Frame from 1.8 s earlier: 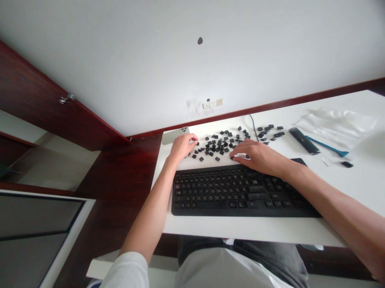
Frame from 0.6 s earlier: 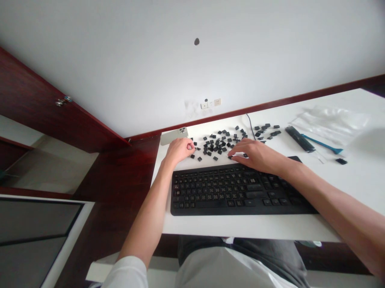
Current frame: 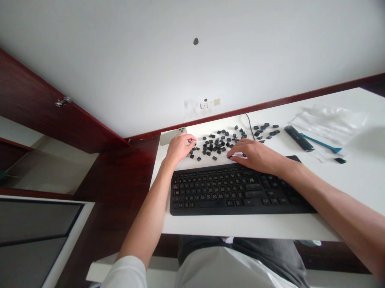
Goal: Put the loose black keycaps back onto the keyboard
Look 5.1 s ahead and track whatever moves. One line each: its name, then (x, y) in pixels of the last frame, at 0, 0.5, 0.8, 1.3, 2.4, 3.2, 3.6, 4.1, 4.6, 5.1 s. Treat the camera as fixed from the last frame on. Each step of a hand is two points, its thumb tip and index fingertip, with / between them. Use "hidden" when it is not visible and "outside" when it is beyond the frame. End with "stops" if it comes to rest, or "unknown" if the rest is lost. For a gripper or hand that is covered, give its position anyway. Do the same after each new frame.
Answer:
left hand: (194, 141)/(197, 142) (200, 147)/(202, 147) (202, 145)/(201, 146) (200, 147)/(201, 148) (200, 150)/(203, 146) (160, 138)/(163, 141) (160, 138)/(163, 142) (160, 138)/(163, 142) (161, 138)/(163, 141) (163, 138)/(165, 141)
right hand: (233, 156)/(228, 158) (233, 156)/(228, 158) (233, 155)/(228, 156) (233, 155)/(228, 157) (236, 151)/(232, 152) (222, 131)/(219, 129) (216, 132)/(215, 132) (215, 128)/(214, 128) (214, 128)/(215, 130) (247, 136)/(245, 137)

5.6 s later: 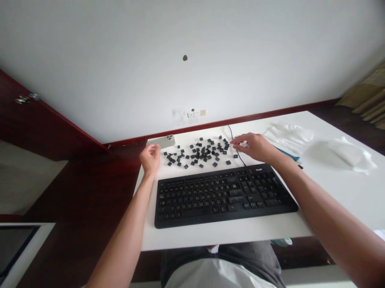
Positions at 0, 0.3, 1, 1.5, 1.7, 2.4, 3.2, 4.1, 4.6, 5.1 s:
left hand: (157, 146)/(158, 150) (143, 147)/(147, 149) (148, 147)/(151, 149) (150, 147)/(152, 149) (150, 147)/(152, 149) (151, 146)/(153, 149) stops
right hand: (236, 145)/(232, 145) (253, 135)/(248, 135) (253, 136)/(248, 137) (244, 141)/(241, 141) (246, 142)/(243, 143) (250, 138)/(247, 139) (245, 144)/(243, 146) (223, 140)/(224, 140) (224, 139)/(226, 139) (231, 135)/(231, 136)

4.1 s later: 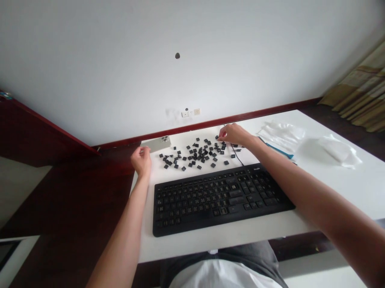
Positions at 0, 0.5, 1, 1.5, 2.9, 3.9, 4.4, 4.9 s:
left hand: (147, 148)/(149, 151) (147, 148)/(150, 151) (148, 148)/(150, 151) (149, 148)/(150, 151) (149, 148)/(151, 151) (150, 148)/(152, 151) (152, 148)/(154, 151) (155, 148)/(157, 152)
right hand: (220, 139)/(221, 139) (221, 139)/(223, 139) (228, 135)/(228, 136) (225, 141)/(222, 143) (221, 143)/(221, 144) (217, 145)/(217, 146) (217, 145)/(211, 144) (217, 144)/(215, 146)

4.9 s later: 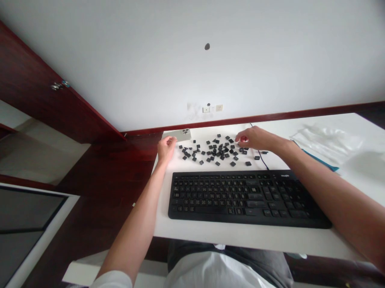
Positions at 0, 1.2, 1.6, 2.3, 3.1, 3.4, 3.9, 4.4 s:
small black keycap: hidden (203, 153) (208, 154) (210, 165) (218, 172) (216, 175) (211, 182) (208, 188)
left hand: (176, 138)/(177, 143) (204, 153)/(205, 150) (211, 157)/(208, 146) (213, 176)/(219, 151) (200, 222)/(195, 200) (200, 217)/(195, 198) (204, 218)/(203, 203) (203, 218)/(196, 197)
right hand: (239, 143)/(237, 145) (240, 145)/(240, 145) (240, 144)/(240, 144) (212, 172)/(212, 173) (223, 176)/(218, 172) (220, 178)/(214, 174) (215, 184)/(209, 180) (212, 191)/(207, 188)

